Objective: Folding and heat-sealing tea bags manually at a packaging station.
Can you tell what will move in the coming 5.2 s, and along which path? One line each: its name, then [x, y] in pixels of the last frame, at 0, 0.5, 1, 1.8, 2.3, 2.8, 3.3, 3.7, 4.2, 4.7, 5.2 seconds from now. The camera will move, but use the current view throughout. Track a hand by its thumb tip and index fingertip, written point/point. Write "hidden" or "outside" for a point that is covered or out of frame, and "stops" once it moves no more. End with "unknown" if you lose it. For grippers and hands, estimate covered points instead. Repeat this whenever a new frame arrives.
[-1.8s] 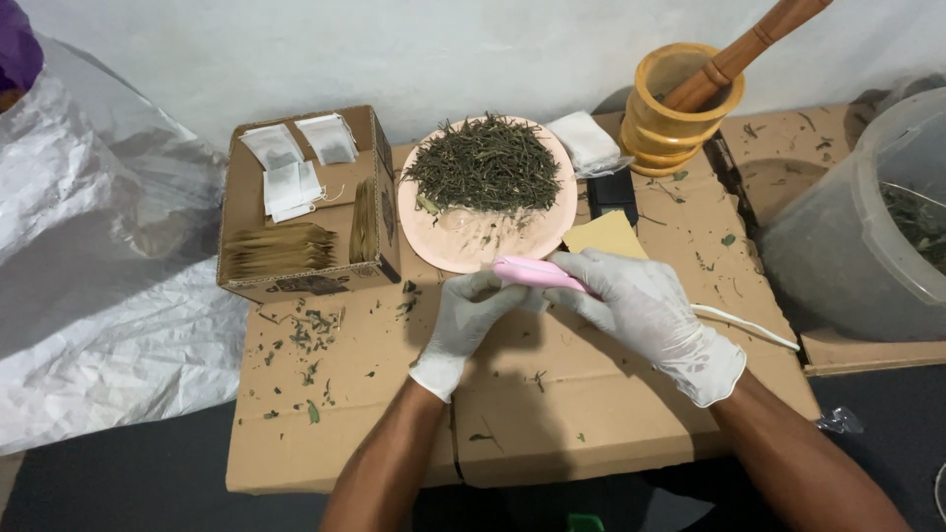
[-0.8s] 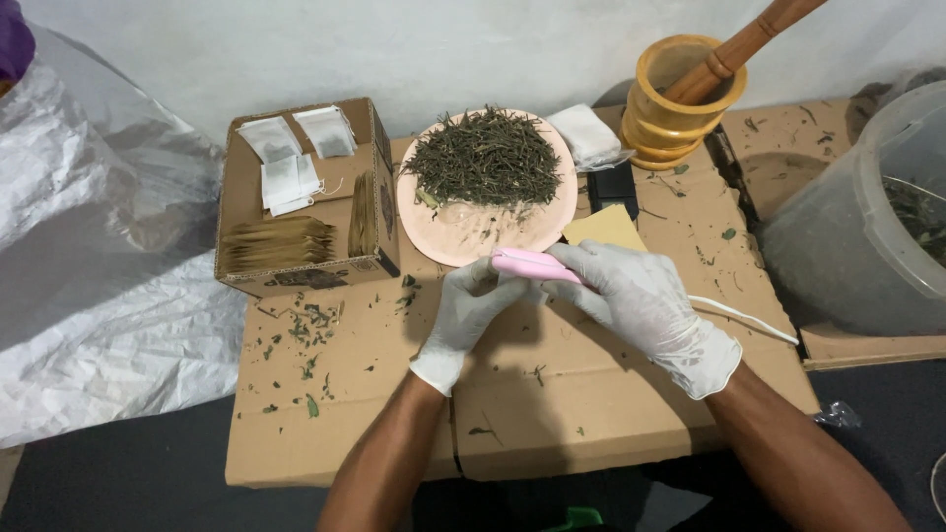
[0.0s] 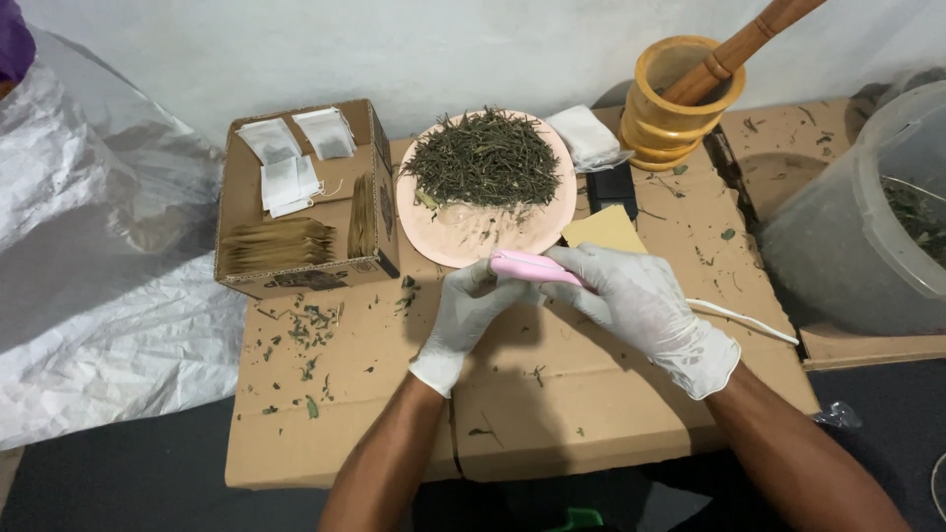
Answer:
pink mini hair straightener: [551, 270] [553, 274] [556, 276] [576, 272] [687, 236] [711, 251] [695, 258] [670, 271] stops
white tea bag: [532, 296] [532, 296] [533, 296] [523, 282] [518, 271] [512, 266] [502, 259] [502, 259] [501, 259] [502, 259] [510, 269]
kraft paper envelope: [605, 235] [605, 235] [605, 235] [605, 235] [605, 235] [605, 235] [605, 235] [605, 235] [609, 260] [612, 266] [611, 251]
left hand: [537, 285]/[529, 270] [535, 285]/[528, 270] [538, 284]/[532, 271] [530, 279]/[525, 271] [514, 278]/[516, 272] [510, 273]/[512, 276] [503, 265]/[504, 269] [502, 264]/[501, 267] [503, 263]/[496, 268] [506, 264]/[500, 270] [513, 270]/[506, 276]
right hand: [546, 286]/[545, 268] [546, 289]/[540, 264] [545, 288]/[542, 264] [566, 289]/[562, 239] [679, 236]/[692, 200] [686, 254]/[715, 230] [668, 264]/[710, 254] [665, 242]/[689, 190] [636, 314]/[610, 247] [646, 313]/[615, 258] [657, 262]/[632, 201]

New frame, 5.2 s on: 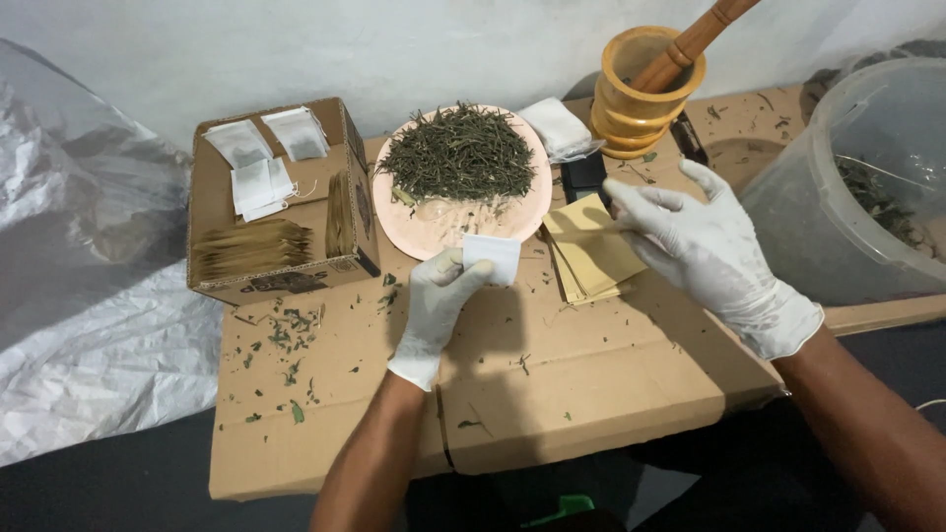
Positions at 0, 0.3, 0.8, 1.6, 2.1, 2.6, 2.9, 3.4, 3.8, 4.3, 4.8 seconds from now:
white tea bag: [492, 260] [497, 264] [514, 273] [511, 272] [509, 273] [499, 275] [512, 263] [581, 183] [524, 203] [572, 273] [585, 298]
kraft paper envelope: [588, 231] [575, 223] [519, 259] [501, 307] [509, 302] [497, 301] [493, 298] [492, 274] [505, 273] [510, 241] [528, 274]
left hand: [494, 261]/[488, 267] [510, 266]/[504, 267] [513, 283]/[504, 284] [510, 288]/[500, 292] [514, 285]/[498, 294] [511, 276]/[495, 288] [509, 268]/[501, 275] [465, 249]/[487, 262] [431, 238]/[485, 252] [442, 241]/[487, 233] [503, 281]/[494, 250]
right hand: [634, 247]/[607, 188] [609, 223]/[614, 139] [549, 261]/[541, 186] [483, 289]/[453, 206] [516, 264]/[489, 201] [518, 268]/[494, 259] [532, 258]/[515, 258] [594, 210]/[578, 189] [555, 253]/[537, 216] [567, 244]/[566, 243] [557, 275]/[563, 280]

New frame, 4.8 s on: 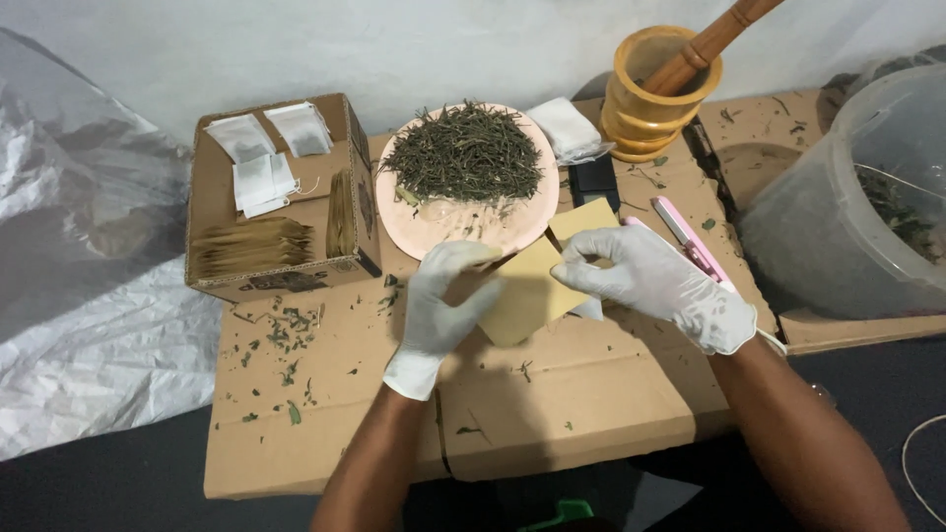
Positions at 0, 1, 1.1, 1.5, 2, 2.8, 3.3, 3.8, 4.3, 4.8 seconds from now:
white tea bag: [588, 307] [556, 332] [556, 333] [551, 334] [550, 336] hidden hidden hidden hidden [532, 231]
kraft paper envelope: [529, 293] [516, 315] [517, 318] [520, 321] [514, 304] [529, 311] [530, 309] [526, 298] [507, 283] [488, 279]
left hand: [505, 288]/[496, 257] [508, 283]/[500, 283] [509, 286]/[501, 285] [513, 292]/[507, 288] [538, 326]/[520, 269] [544, 356]/[545, 259] [548, 353]/[544, 265] [545, 330]/[531, 252] [535, 308]/[511, 240] [523, 293]/[474, 224]
right hand: [560, 284]/[566, 288] [525, 284]/[545, 303] [527, 287]/[542, 306] [527, 294]/[534, 302] [536, 296]/[532, 291] [544, 308]/[554, 303] [533, 317]/[558, 306] [542, 303]/[536, 276] [513, 271]/[522, 242] [530, 232]/[526, 194]

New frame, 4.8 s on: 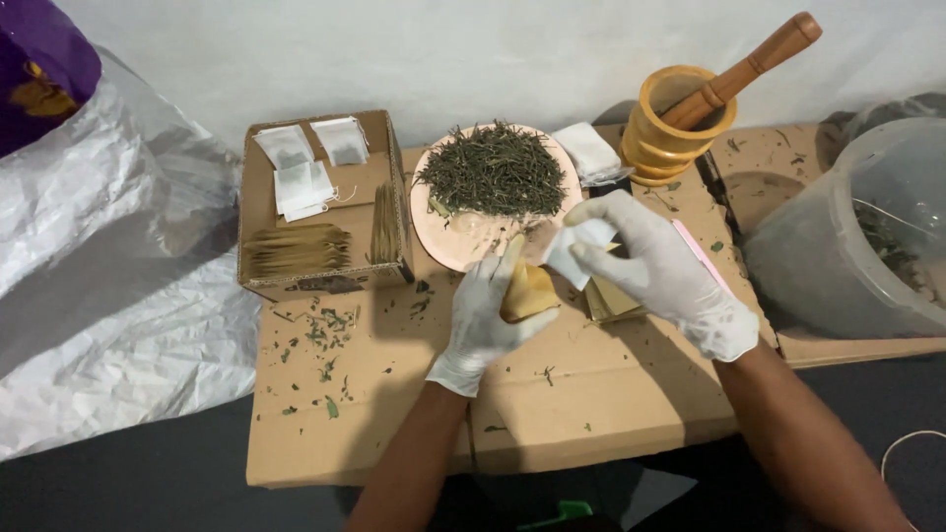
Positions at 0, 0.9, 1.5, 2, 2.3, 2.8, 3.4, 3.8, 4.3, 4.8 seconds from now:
white tea bag: [575, 251] [539, 261] [532, 249] [532, 251] [533, 253] [535, 247] hidden hidden hidden hidden
kraft paper envelope: [528, 291] [515, 291] [517, 283] [513, 281] [516, 279] [520, 268] [522, 250] [524, 258] [510, 281] [512, 273]
left hand: [557, 305]/[520, 242] [565, 317]/[510, 219] [560, 307]/[497, 217] [554, 298]/[492, 225] [550, 293]/[495, 231] [555, 287]/[509, 220] [535, 274]/[475, 198] [488, 269]/[502, 292] [504, 280]/[513, 265] [512, 269]/[519, 251]
right hand: [574, 252]/[571, 218] [535, 257]/[526, 234] [530, 260]/[523, 239] [542, 259]/[539, 199] [542, 261]/[542, 251] [543, 255]/[533, 256] [556, 256]/[546, 253] [566, 260]/[558, 264] [533, 295]/[517, 299] [530, 280]/[505, 284]

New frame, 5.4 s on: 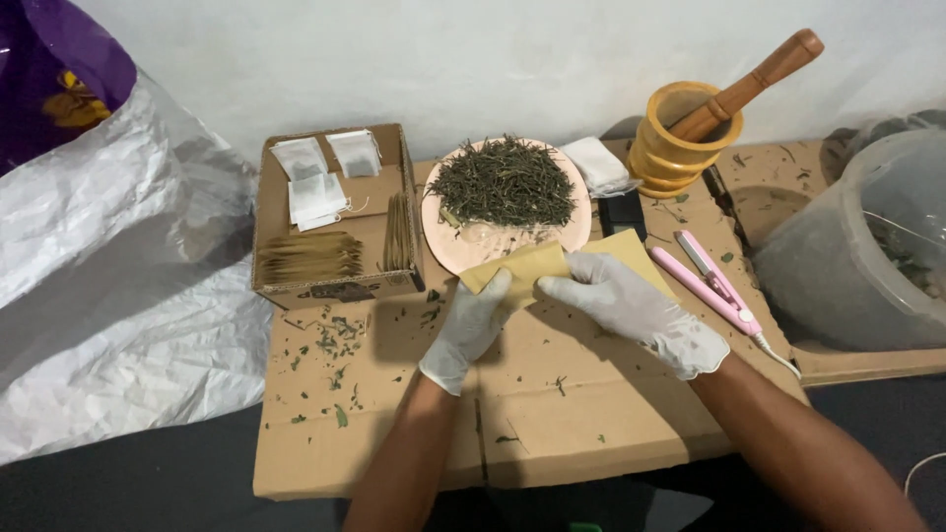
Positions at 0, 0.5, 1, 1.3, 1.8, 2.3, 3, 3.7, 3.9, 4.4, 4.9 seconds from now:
kraft paper envelope: [517, 275] [509, 259] [512, 256] [522, 262] [535, 270] [535, 277] [528, 293] [526, 297] [527, 298] [530, 309] [534, 306]
left hand: [514, 268]/[525, 249] [486, 257]/[498, 232] [483, 259]/[499, 235] [523, 260]/[525, 241] [539, 283]/[531, 274] [537, 282]/[526, 279] [528, 273]/[521, 267] [513, 275]/[510, 274] [518, 275]/[514, 277] [528, 275]/[522, 278] [527, 272]/[523, 283]
right hand: [529, 284]/[515, 282] [559, 257]/[550, 228] [516, 290]/[530, 289] [516, 286]/[527, 286] [529, 289]/[537, 273] [520, 289]/[529, 276] [517, 292]/[534, 285] [523, 313]/[535, 311] [520, 309]/[535, 308] [532, 295]/[555, 305] [534, 288]/[551, 296]

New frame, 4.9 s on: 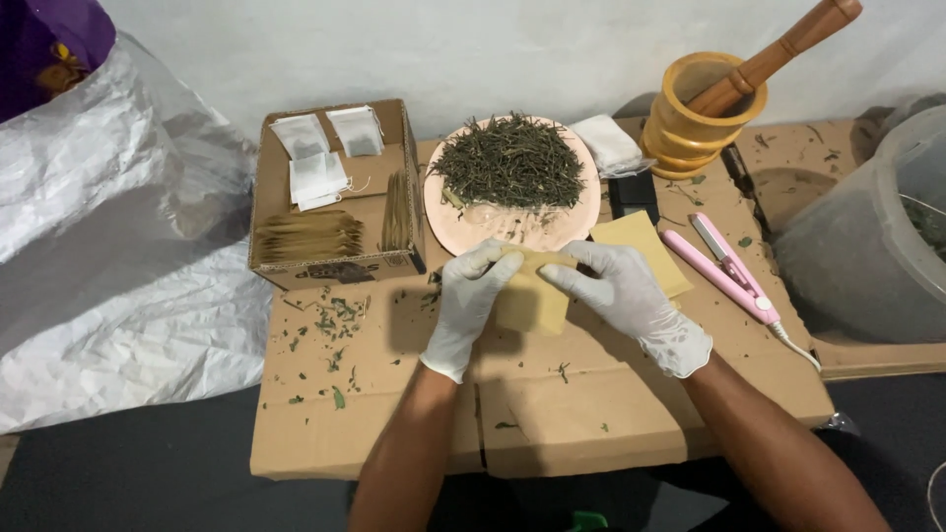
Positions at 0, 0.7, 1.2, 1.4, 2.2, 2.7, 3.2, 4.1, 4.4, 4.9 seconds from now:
pink mini hair straightener: [723, 270] [723, 270] [723, 270] [723, 270] [717, 254] [724, 254] [693, 256] [592, 253] stops
kraft paper envelope: [534, 290] [527, 297] [532, 284] [536, 281] [525, 244] [527, 246] [543, 253] [555, 279] stops
left hand: [526, 253]/[522, 264] [526, 259]/[531, 264] [527, 254]/[524, 270] [525, 254]/[520, 268] [503, 241]/[488, 272] [504, 243]/[495, 269] [520, 251]/[527, 264] [529, 267]/[535, 258] stops
right hand: [533, 271]/[551, 279] [541, 267]/[547, 266] [544, 261]/[548, 256] [548, 257]/[554, 257] [694, 257]/[732, 239] [711, 269]/[736, 253] [688, 278]/[686, 231] [589, 273]/[584, 232] stops

